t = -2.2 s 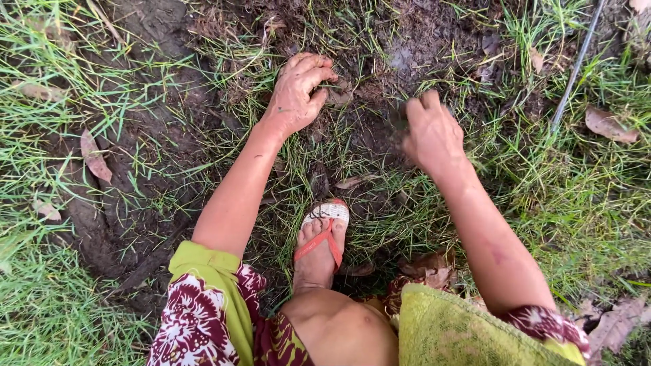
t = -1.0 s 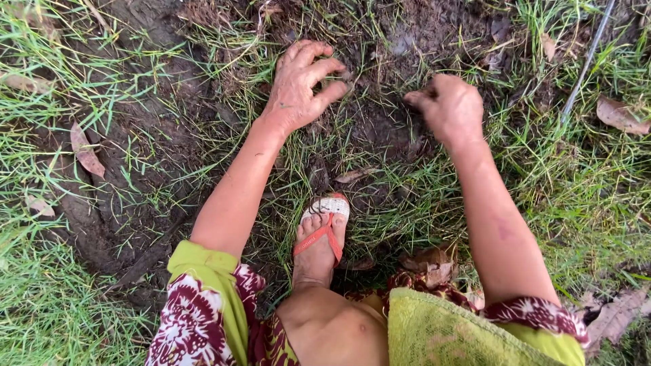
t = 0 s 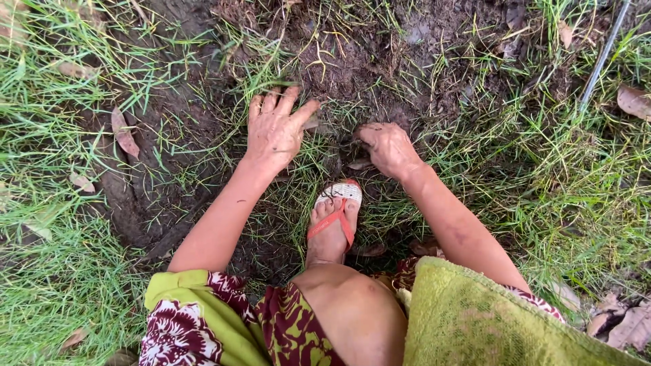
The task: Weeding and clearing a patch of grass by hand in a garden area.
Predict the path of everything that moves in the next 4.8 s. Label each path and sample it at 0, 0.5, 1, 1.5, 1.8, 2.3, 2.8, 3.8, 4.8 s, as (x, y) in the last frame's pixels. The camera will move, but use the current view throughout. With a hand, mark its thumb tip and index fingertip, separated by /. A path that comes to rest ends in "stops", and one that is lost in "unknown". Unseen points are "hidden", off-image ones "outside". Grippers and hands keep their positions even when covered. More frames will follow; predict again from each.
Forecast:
muddy clump of grass: (264, 79) (257, 80) (260, 61) (255, 99) (216, 35) (234, 7) (235, 4) hidden hidden
left hand: (300, 126)/(315, 105) (287, 131)/(299, 108) (308, 92)/(311, 65) (299, 142)/(281, 136) (287, 84)/(261, 60) (296, 16)/outside (291, 16)/outside (280, 141)/(263, 128) (206, 15)/outside
right hand: (375, 139)/(357, 134) (400, 134)/(395, 140) (380, 110)/(371, 100) (355, 67)/(366, 61) (337, 56)/(339, 51) (354, 61)/(370, 52) (401, 81)/(392, 81) (390, 147)/(388, 121) (420, 102)/(434, 68)

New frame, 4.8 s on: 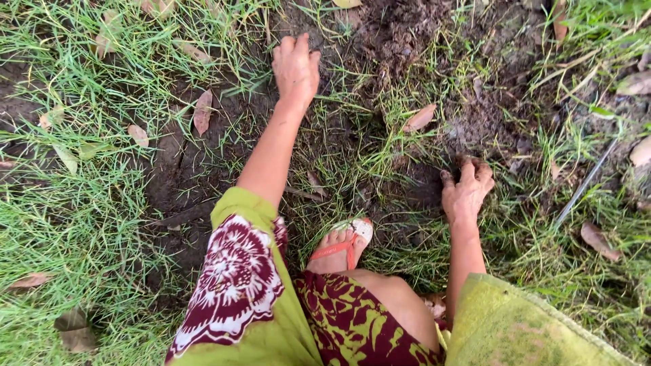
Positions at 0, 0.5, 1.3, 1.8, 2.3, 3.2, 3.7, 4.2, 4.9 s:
handful of green grass: (300, 25) (369, 23) outside (361, 97) (320, 105) (341, 124) (339, 162) (337, 178) (311, 173)
left hand: (317, 55)/(306, 36) (355, 33)/(362, 35) (323, 7)/(313, 7) (335, 100)/(337, 89) (301, 108)/(297, 110) (319, 117)/(323, 118) (318, 169)/(319, 174) (310, 183)/(315, 177) (292, 143)/(299, 134)
right hand: (444, 175)/(461, 155) (417, 121)/(417, 108) (401, 121)/(397, 110) (417, 116)/(419, 118) (358, 82)/(360, 77) (403, 120)/(405, 121) (363, 116)/(359, 115) (354, 126)/(343, 117) (330, 153)/(333, 143)

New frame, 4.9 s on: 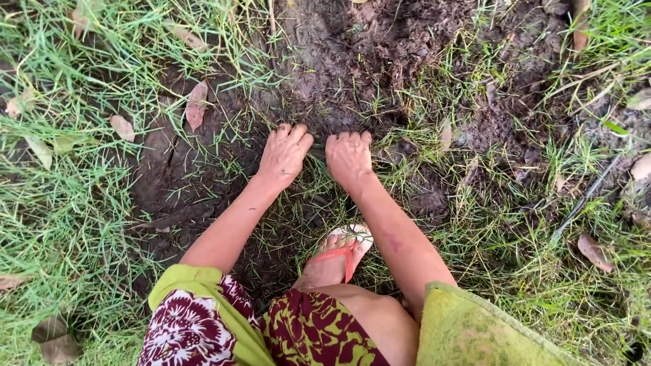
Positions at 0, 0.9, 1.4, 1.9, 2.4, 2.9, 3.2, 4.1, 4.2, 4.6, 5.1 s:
narrow curled brown leaf: hidden (577, 11) (577, 11) (577, 11) (577, 11) (577, 11) (577, 11) (550, 24) (550, 40) (585, 24) (597, 24)
long-bladed weed tuft: hidden hidden hidden hidden outside (645, 49) (630, 60) outside outside (619, 119) outside
left hand: (299, 146)/(306, 137) (382, 114)/(404, 80) (384, 110)/(413, 75) (397, 75)/(396, 74) (403, 87)/(401, 82) (579, 66)/(586, 51) (591, 57)/(596, 45) (566, 74)/(558, 81) (538, 70)/(531, 78) (576, 66)/(577, 28) (572, 68)/(574, 30)
right hand: (338, 158)/(342, 147) (452, 149)/(457, 142) (509, 133)/(508, 126) outside (639, 81)/outside (621, 68)/(622, 66) (622, 74)/(608, 68) outside outside (613, 138)/(609, 138) outside

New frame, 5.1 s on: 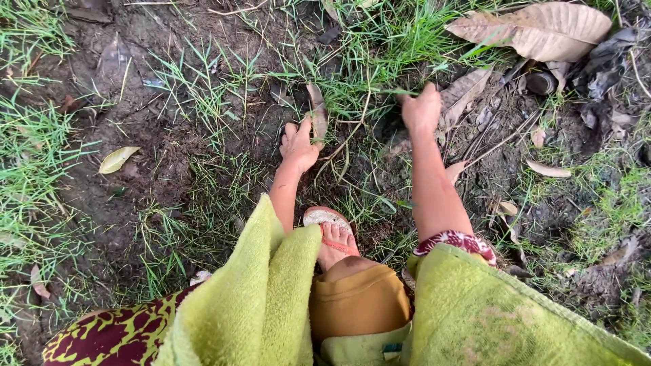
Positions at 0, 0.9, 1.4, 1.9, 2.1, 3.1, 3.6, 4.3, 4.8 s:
long gray-brown dead leaf: (460, 97) (477, 191) (460, 185) stops
narrow curled brown leaf: (317, 110) (317, 110) (299, 122) (242, 185) (208, 223) stops
thin forked twig: (359, 122) (359, 122) (359, 122) (360, 127) (366, 115) (326, 144) (285, 153) (285, 153) (319, 123)
long-bladed weed tuft: (392, 91) (414, 214) (335, 99) (366, 179) (409, 199) (371, 211) (396, 199) (366, 203) (366, 203)
left hand: (319, 149)/(308, 117) (327, 139)/(316, 115) (307, 127)/(302, 120) (300, 140)/(326, 106) (333, 135)/(347, 128) (273, 156)/(269, 156) (312, 145)/(312, 136) (257, 181)/(246, 178) (260, 181)/(245, 169)
right hand: (403, 97)/(420, 97) (430, 187)/(442, 184) (353, 106)/(346, 108) (391, 195)/(384, 187) (426, 198)/(421, 197) (350, 137)/(340, 128) (394, 214)/(395, 211) (317, 107)/(329, 83) (353, 120)/(344, 113)

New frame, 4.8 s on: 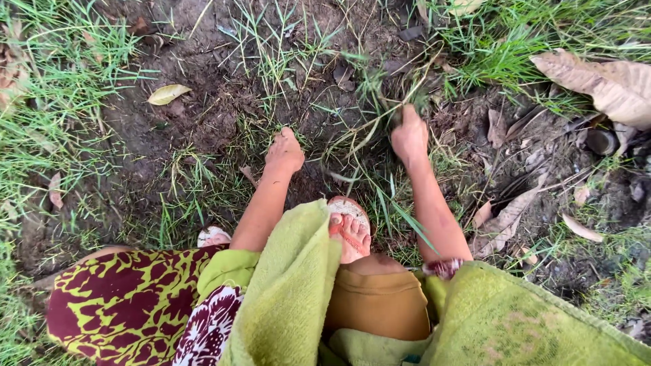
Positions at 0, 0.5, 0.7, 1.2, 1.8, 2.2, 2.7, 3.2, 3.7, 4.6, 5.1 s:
thin forked twig: (390, 112) (395, 116) (381, 111) (393, 130) (433, 188) stops
left hand: (297, 158)/(286, 142) (301, 159)/(288, 142) (299, 159)/(288, 142) (296, 158)/(287, 142) (307, 145)/(303, 139) (330, 124)/(340, 101) (352, 106)/(364, 105) (303, 124)/(300, 127) (309, 130)/(291, 114) (309, 137)/(296, 115) (309, 135)/(295, 113)
right hand: (407, 124)/(400, 115) (452, 97)/(458, 77) (429, 79)/(417, 79) (435, 215)/(438, 211) (367, 152)/(380, 135) (372, 155)/(364, 153) (418, 176)/(422, 164) (375, 85)/(383, 61) (380, 101)/(378, 108) (379, 79)/(382, 76) (362, 62)/(361, 61)

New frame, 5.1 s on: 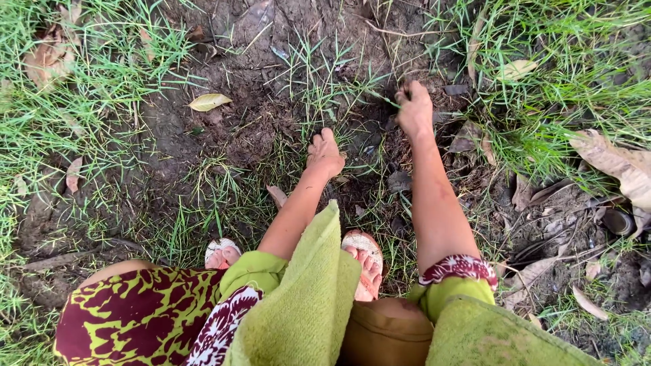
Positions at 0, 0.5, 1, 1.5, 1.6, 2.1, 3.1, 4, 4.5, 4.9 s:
spiky green grass tuft: (317, 89) (317, 89) (331, 109) (306, 80) (313, 88) (317, 127) (310, 124) (310, 125) (310, 120) (307, 121)
left hand: (337, 162)/(327, 137) (356, 109)/(351, 79) (349, 137)/(348, 137) (329, 116)/(310, 97) (321, 116)/(303, 100) (314, 158)/(317, 154) (305, 139)/(290, 127) stops
right hand: (403, 102)/(402, 101) (446, 210)/(443, 217) (459, 215)/(468, 206) (372, 151)/(371, 132) (380, 146)/(377, 137) (391, 147)/(387, 152) (419, 221)/(422, 223) (357, 181)/(353, 165) (378, 185)/(383, 181) (378, 192)/(377, 190)

